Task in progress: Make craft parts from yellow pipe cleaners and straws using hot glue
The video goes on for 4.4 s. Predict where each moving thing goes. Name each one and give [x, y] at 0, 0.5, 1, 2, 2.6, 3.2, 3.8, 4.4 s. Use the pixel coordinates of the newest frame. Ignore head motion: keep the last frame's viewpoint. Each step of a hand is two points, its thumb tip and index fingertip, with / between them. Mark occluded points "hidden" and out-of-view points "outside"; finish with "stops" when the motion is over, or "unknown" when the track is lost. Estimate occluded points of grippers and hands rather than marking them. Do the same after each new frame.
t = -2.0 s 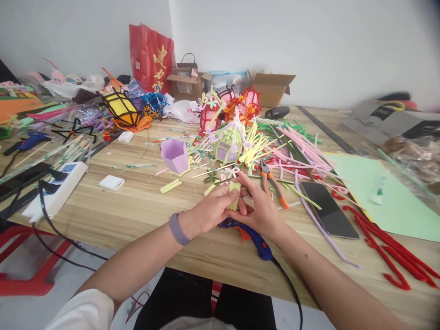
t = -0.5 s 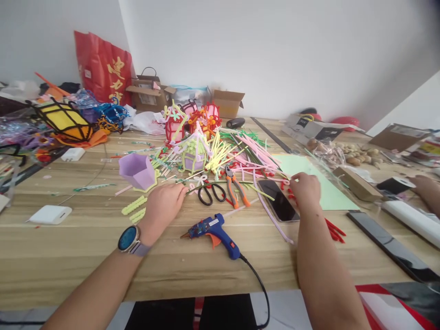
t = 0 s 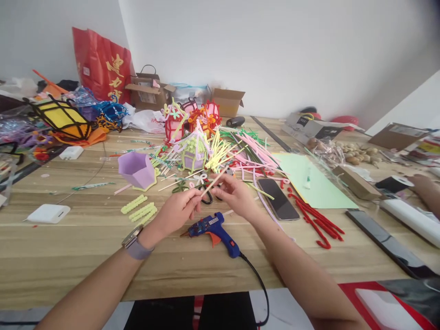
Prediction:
blue hot glue gun: [214, 229] [214, 229] [214, 229] [211, 228] [221, 225] [233, 179] [224, 189] [227, 190]
thin pale straw: [214, 182] [188, 162] [174, 159] [188, 169] [190, 173] [189, 177] [206, 230] [200, 223]
long yellow pipe cleaner: hidden hidden [214, 162] [205, 175] stops
left hand: [202, 196]/[201, 207] [187, 182]/[191, 179] [179, 177]/[184, 175] [186, 179]/[190, 175] [195, 188]/[196, 187] [197, 191]/[196, 191] [214, 212]/[216, 216] [216, 208]/[219, 208]
right hand: [212, 188]/[210, 179] [229, 170]/[225, 172] [224, 161]/[222, 163] [224, 243]/[228, 241] [235, 240]/[232, 229] [230, 186]/[234, 186] [214, 201]/[219, 196] [214, 204]/[221, 196]

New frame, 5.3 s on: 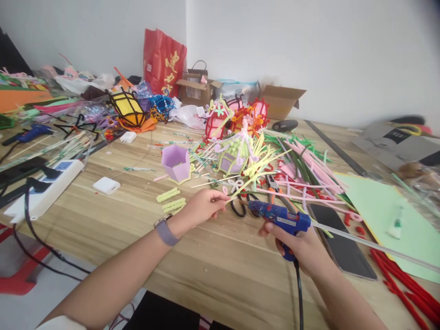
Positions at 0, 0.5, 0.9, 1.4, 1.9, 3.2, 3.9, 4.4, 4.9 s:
left hand: [227, 203]/[232, 201] [228, 203]/[232, 204] [228, 205]/[233, 205] [229, 205]/[233, 208] stops
right hand: [263, 224]/[263, 230] [260, 221]/[262, 233] [260, 221]/[263, 235] [259, 220]/[262, 234] [259, 221]/[263, 236] [258, 220]/[271, 241] [258, 221]/[270, 234] [257, 221]/[265, 233] [259, 220]/[265, 234]

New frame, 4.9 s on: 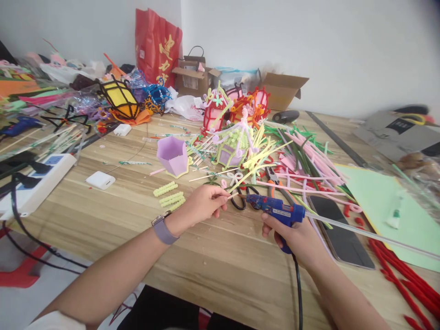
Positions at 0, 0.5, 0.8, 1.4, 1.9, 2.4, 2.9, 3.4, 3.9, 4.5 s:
blue hot glue gun: [278, 211] [280, 210] [280, 210] [281, 210] [281, 210] [281, 209] [255, 236] [243, 241] stops
thin pale straw: [228, 197] [228, 197] [228, 197] [229, 197] [230, 197] [229, 197] [220, 175] [220, 178] [218, 173] [236, 192]
long yellow pipe cleaner: [244, 178] [244, 178] [244, 178] [244, 178] [244, 178] [244, 178] [244, 178] [244, 178] [226, 194] [318, 263]
left hand: [228, 199]/[230, 204] [228, 199]/[230, 205] [227, 199]/[231, 203] [228, 199]/[232, 203] [228, 199]/[232, 203] [228, 199]/[233, 202] [221, 177]/[221, 184] [222, 182]/[227, 178] [221, 176]/[223, 177] [239, 196]/[244, 192]
right hand: [258, 213]/[264, 227] [260, 212]/[266, 227] [260, 211]/[269, 231] [261, 211]/[273, 230] [261, 211]/[275, 231] [261, 211]/[276, 231] [249, 238]/[244, 239] [248, 206]/[250, 215] [231, 189]/[227, 191] [259, 194]/[257, 196]

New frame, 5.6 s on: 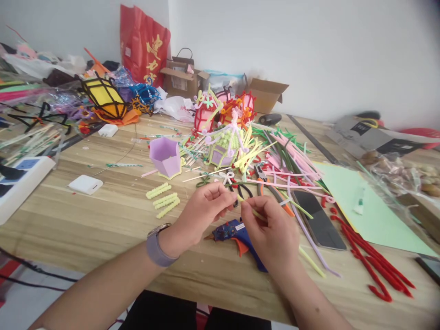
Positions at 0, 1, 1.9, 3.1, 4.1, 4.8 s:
thin pale straw: [232, 199] [222, 219] [224, 205] hidden [239, 205] [235, 203]
long yellow pipe cleaner: [301, 251] [299, 250] [300, 253] [245, 217] [314, 230] [239, 205]
left hand: [238, 194]/[227, 207] [238, 211]/[224, 218] [234, 205]/[240, 203] [246, 221]/[245, 220] [237, 199]/[226, 219] [233, 203]/[226, 215]
right hand: [244, 202]/[244, 210] [239, 213]/[237, 216] [243, 205]/[241, 210] [243, 218]/[236, 211] [248, 208]/[245, 194] [247, 205]/[239, 202]

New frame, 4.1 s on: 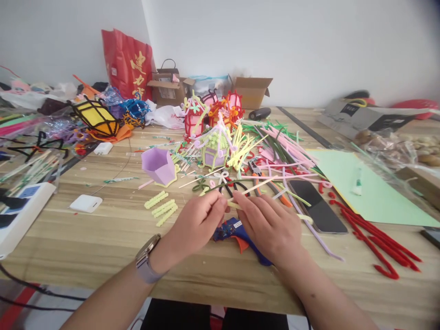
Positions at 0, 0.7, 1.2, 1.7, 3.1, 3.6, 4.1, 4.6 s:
long yellow pipe cleaner: [301, 217] [232, 203] [233, 209] [233, 206] [235, 205] [233, 205] stops
left hand: [226, 198]/[218, 219] [225, 202]/[220, 215] [225, 212]/[226, 217] [228, 201]/[225, 219] [225, 208]/[228, 213] [225, 211]/[232, 209] [231, 203]/[228, 226] [236, 213]/[231, 216]
right hand: [239, 205]/[233, 192] [238, 202]/[230, 200] [236, 205]/[233, 213] [238, 204]/[232, 206] [234, 205]/[233, 206] [238, 204]/[235, 210] [246, 208]/[235, 206] [244, 209]/[230, 205]

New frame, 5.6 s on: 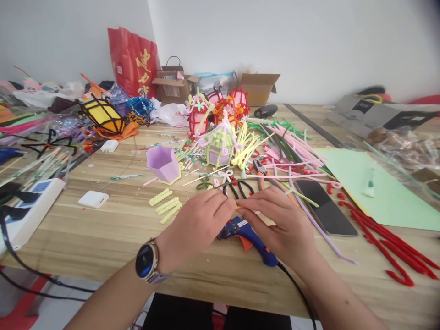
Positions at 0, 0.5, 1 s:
long yellow pipe cleaner: [239, 208] [306, 201] [315, 196]
left hand: [231, 210]/[233, 209] [233, 199]/[229, 220] [236, 209]/[229, 222]

